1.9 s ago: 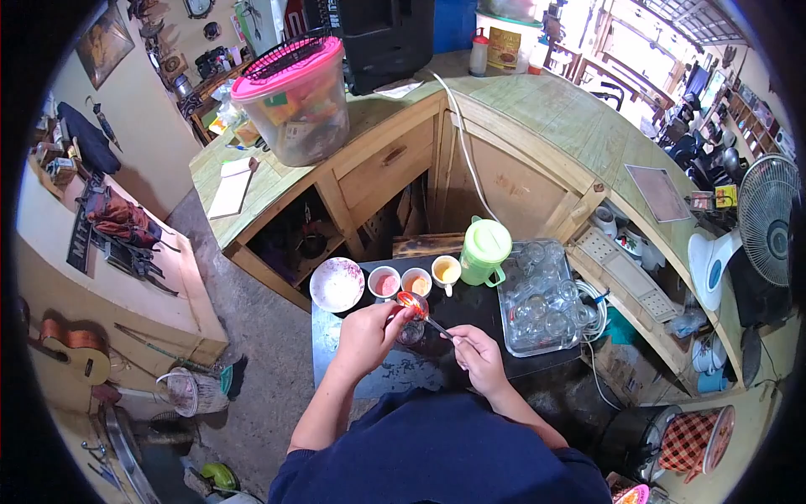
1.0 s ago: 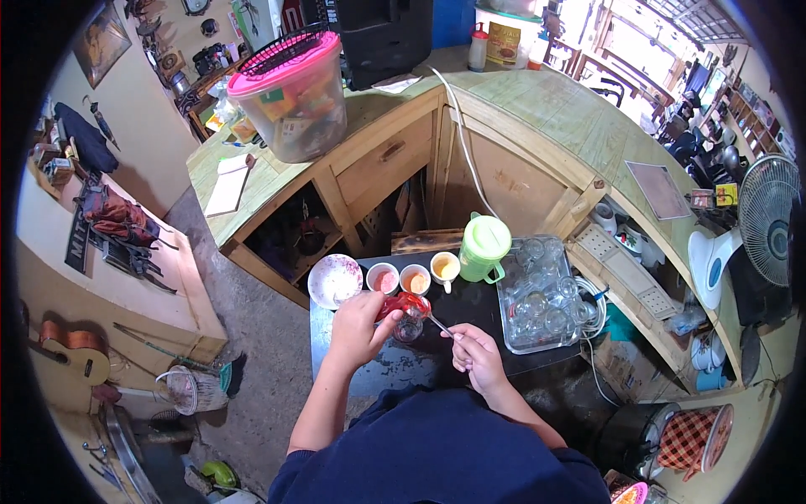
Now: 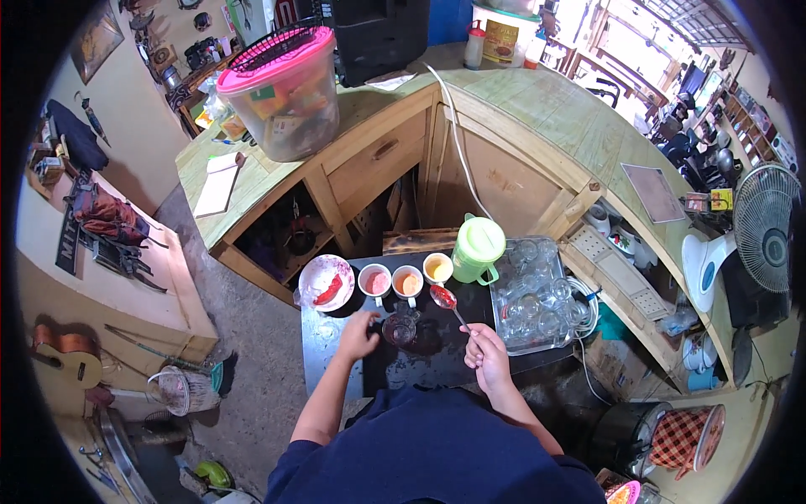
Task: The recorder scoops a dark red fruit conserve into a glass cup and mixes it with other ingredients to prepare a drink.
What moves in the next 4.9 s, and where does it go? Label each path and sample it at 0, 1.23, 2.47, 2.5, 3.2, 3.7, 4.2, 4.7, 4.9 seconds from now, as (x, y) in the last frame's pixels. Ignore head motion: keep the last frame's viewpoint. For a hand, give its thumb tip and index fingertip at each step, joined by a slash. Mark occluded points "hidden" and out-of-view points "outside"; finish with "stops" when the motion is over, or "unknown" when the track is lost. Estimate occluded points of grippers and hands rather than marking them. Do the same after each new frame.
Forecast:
metal spoon: (453, 310) (414, 328) (408, 325) (408, 325) (412, 330) (420, 337) (420, 318) (418, 311) (430, 318)
glass jar mug with handle: (401, 329) (408, 324) (409, 328) (408, 328) (388, 322) (388, 313) (400, 317) stops
left hand: (377, 338)/(376, 317) (407, 319)/(401, 318) (406, 322)/(405, 327) (405, 322)/(404, 326) (391, 315)/(376, 320) (408, 325)/(361, 292) (408, 337)/(382, 293) (409, 348)/(386, 299) (402, 347)/(381, 301)
right hand: (473, 331)/(462, 329) (445, 349)/(436, 343) (444, 349)/(433, 344) (444, 350)/(434, 344) (450, 352)/(436, 350) (458, 352)/(451, 347) (455, 333)/(453, 323) (444, 330)/(440, 323) (462, 335)/(454, 325)

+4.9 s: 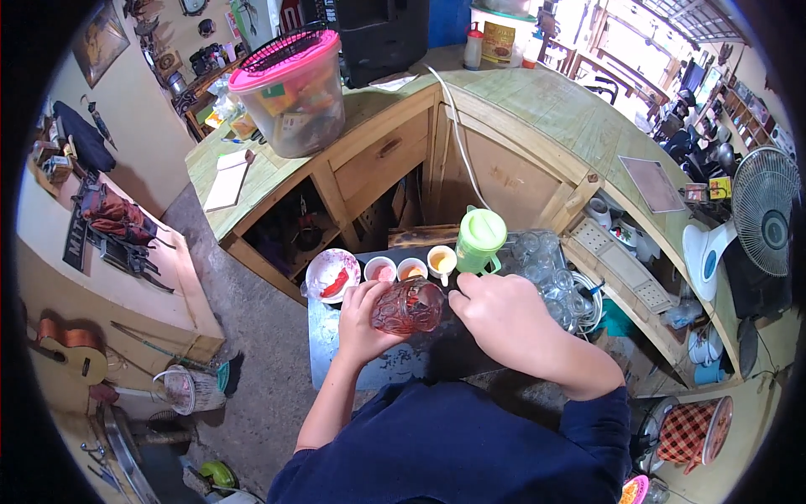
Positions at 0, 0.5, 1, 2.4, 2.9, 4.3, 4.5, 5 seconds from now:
metal spoon: (435, 296) (421, 304) (400, 315) (428, 311) (405, 311) (417, 312) (406, 310) (420, 312)
glass jar mug with handle: (407, 307) (388, 308) (391, 312) (391, 302) (401, 307) (399, 306) (406, 310) (391, 304)
left hand: (408, 332)/(388, 286) (403, 322)/(368, 283) (407, 308)/(372, 296) (394, 296)/(376, 292) (402, 304)/(392, 301) (397, 302)/(389, 299) (404, 307)/(401, 304) (392, 299)/(380, 295)
right hand: (466, 313)/(458, 303) (465, 321)/(466, 314) (418, 322)/(419, 322) (457, 317)/(448, 314) (434, 321)/(425, 320) (441, 324)/(432, 321) (431, 319)/(422, 316) (451, 326)/(438, 327)

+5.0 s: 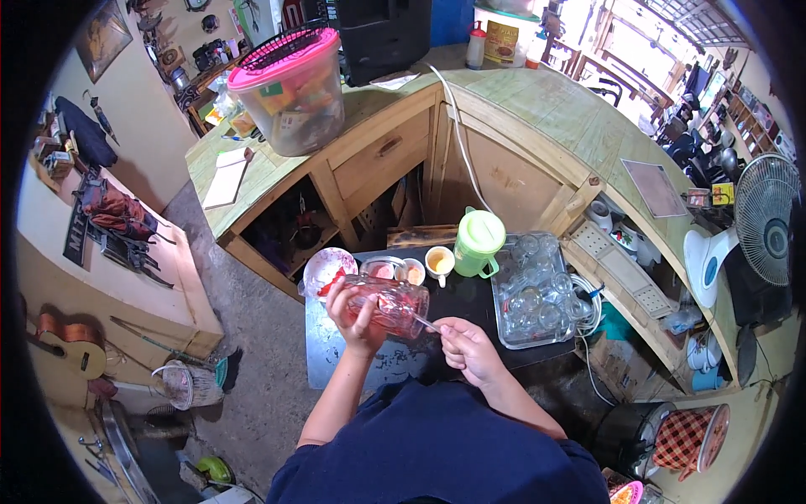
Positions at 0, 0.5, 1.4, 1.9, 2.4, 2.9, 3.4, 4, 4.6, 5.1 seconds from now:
metal spoon: (413, 315) (444, 296) (440, 270) (423, 279) (396, 297) (420, 288) (453, 259) (459, 290) (454, 297) (450, 289)
glass jar mug with handle: (384, 306) (377, 296) (382, 295) (389, 297) (390, 309) (381, 301) (372, 296) (401, 321) stops
small plastic pouch of red conserve: (330, 283) (330, 283) (330, 283) (330, 283) (330, 283) (330, 283) (330, 283) (330, 283) (330, 283) (345, 276)
left hand: (386, 301)/(373, 297) (398, 310)/(351, 281) (395, 315)/(359, 283) (398, 314)/(364, 283) (403, 312)/(369, 286) (392, 310)/(355, 282) (385, 310)/(346, 283) (418, 337)/(393, 312) (347, 306)/(344, 293) (343, 288)/(336, 285)
right hand: (444, 329)/(432, 330) (477, 314)/(467, 312) (472, 296)/(465, 286) (450, 304)/(445, 292) (412, 324)/(410, 314) (444, 315)/(442, 305) (481, 275)/(480, 271) (480, 300)/(482, 300) (480, 307)/(472, 312) (474, 302)/(465, 307)

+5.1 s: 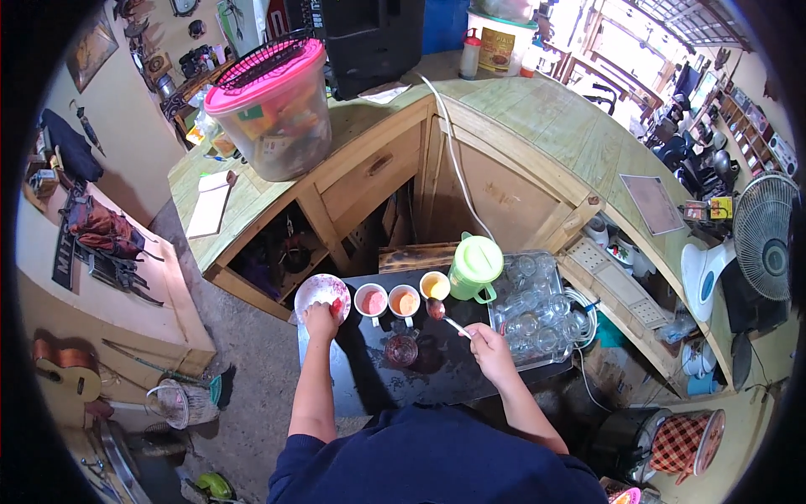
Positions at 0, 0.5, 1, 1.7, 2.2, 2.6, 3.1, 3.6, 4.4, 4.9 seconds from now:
metal spoon: (446, 319) (435, 314) (420, 330) (419, 339) (417, 342) (417, 342) (418, 342) (420, 344) (447, 329) (447, 329)
small plastic pouch of red conserve: (336, 307) (368, 313) (388, 336) (404, 350) (402, 351) (401, 347) (401, 355) (404, 360) (338, 307) (324, 317)
left hand: (335, 312)/(328, 309) (354, 305)/(370, 313) (397, 325)/(396, 334) (405, 332)/(390, 339) (399, 329)/(383, 333) (389, 319)/(379, 322) (392, 328)/(380, 336) (393, 335)/(381, 348) (342, 325)/(345, 302) (411, 371)/(398, 332)
right hand: (471, 332)/(461, 336) (445, 344)/(441, 341) (443, 358)/(441, 352) (442, 365)/(439, 359) (441, 367)/(437, 362) (442, 369)/(437, 366) (441, 369)/(437, 364) (443, 368)/(437, 368) (462, 355)/(458, 357) (462, 352)/(458, 355)

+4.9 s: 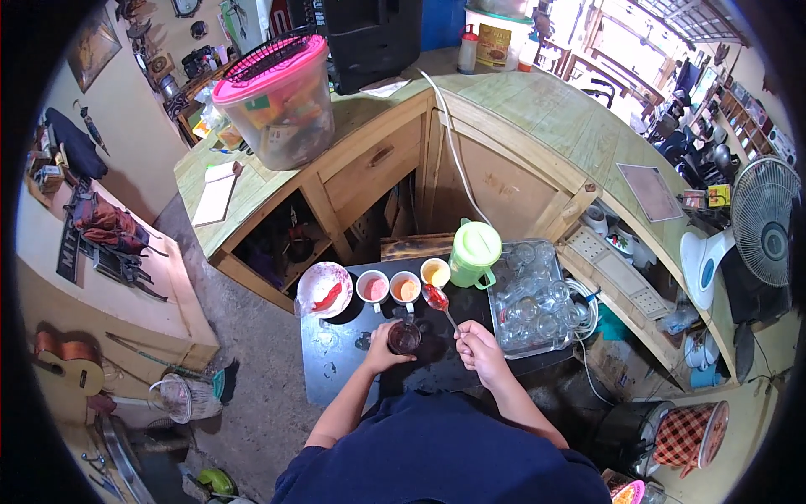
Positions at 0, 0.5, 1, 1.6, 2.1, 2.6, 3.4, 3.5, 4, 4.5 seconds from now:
metal spoon: (446, 311) (441, 333) (413, 327) (409, 328) (419, 334) (414, 328) (413, 332) (414, 333) (454, 344) (413, 330)
glass jar mug with handle: (403, 338) (395, 316) (405, 325) (412, 335) (403, 331) (409, 335) (416, 348) (416, 349) (389, 336) (415, 348)
left hand: (412, 359)/(399, 319) (410, 323)/(379, 297) (411, 317)/(398, 306) (412, 320)/(409, 317) (405, 318)/(398, 313) (410, 322)/(407, 317) (413, 329)/(415, 327) (410, 328)/(413, 328) (397, 319)/(382, 312) (414, 327)/(415, 327)
right hand: (461, 335)/(457, 337) (465, 347)/(463, 347) (438, 343)/(438, 341) (436, 344)/(430, 340) (445, 349)/(440, 348) (442, 348)/(438, 344) (438, 352)/(427, 339) (441, 352)/(431, 343) (471, 357)/(462, 359) (435, 350)/(425, 338)

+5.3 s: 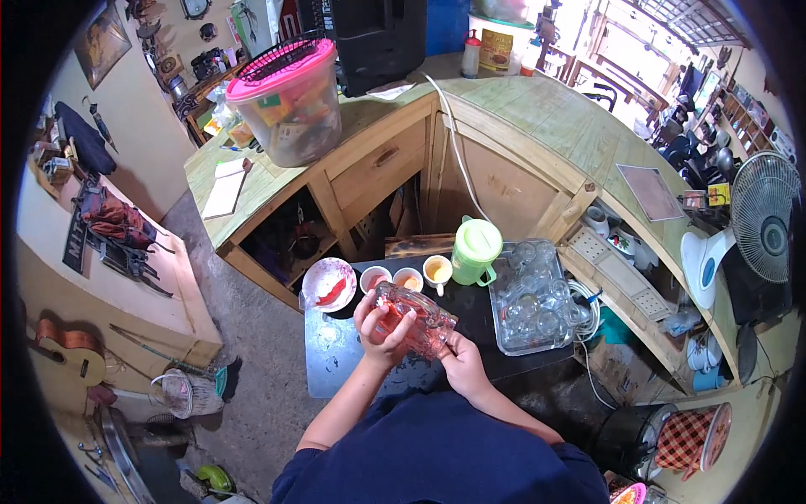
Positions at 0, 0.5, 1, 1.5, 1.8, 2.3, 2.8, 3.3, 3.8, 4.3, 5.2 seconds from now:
metal spoon: (416, 324) (412, 321) (449, 334) (413, 320) (410, 323) (413, 322) (437, 330) (462, 317) (421, 309) (415, 297) (403, 303)
glass jar mug with handle: (414, 320) (410, 318) (390, 309) (409, 319) (411, 320) (407, 318) (387, 307) (383, 308) (401, 312) (406, 307) (395, 304)
left hand: (413, 320)/(414, 316) (408, 318)/(410, 314) (396, 309)/(386, 303) (409, 316)/(408, 315) (410, 317)/(413, 316) (406, 314)/(410, 314) (395, 307)/(378, 297) (394, 312)/(368, 291) (407, 321)/(380, 288) (413, 329)/(391, 285) (414, 321)/(378, 283)
right hand: (434, 344)/(426, 330) (438, 343)/(431, 335) (467, 344)/(456, 347) (435, 338)/(427, 332) (430, 343)/(423, 331) (440, 346)/(432, 338) (459, 341)/(449, 342) (484, 334)/(474, 338) (442, 326)/(440, 317) (440, 320)/(433, 309) (436, 328)/(431, 316)

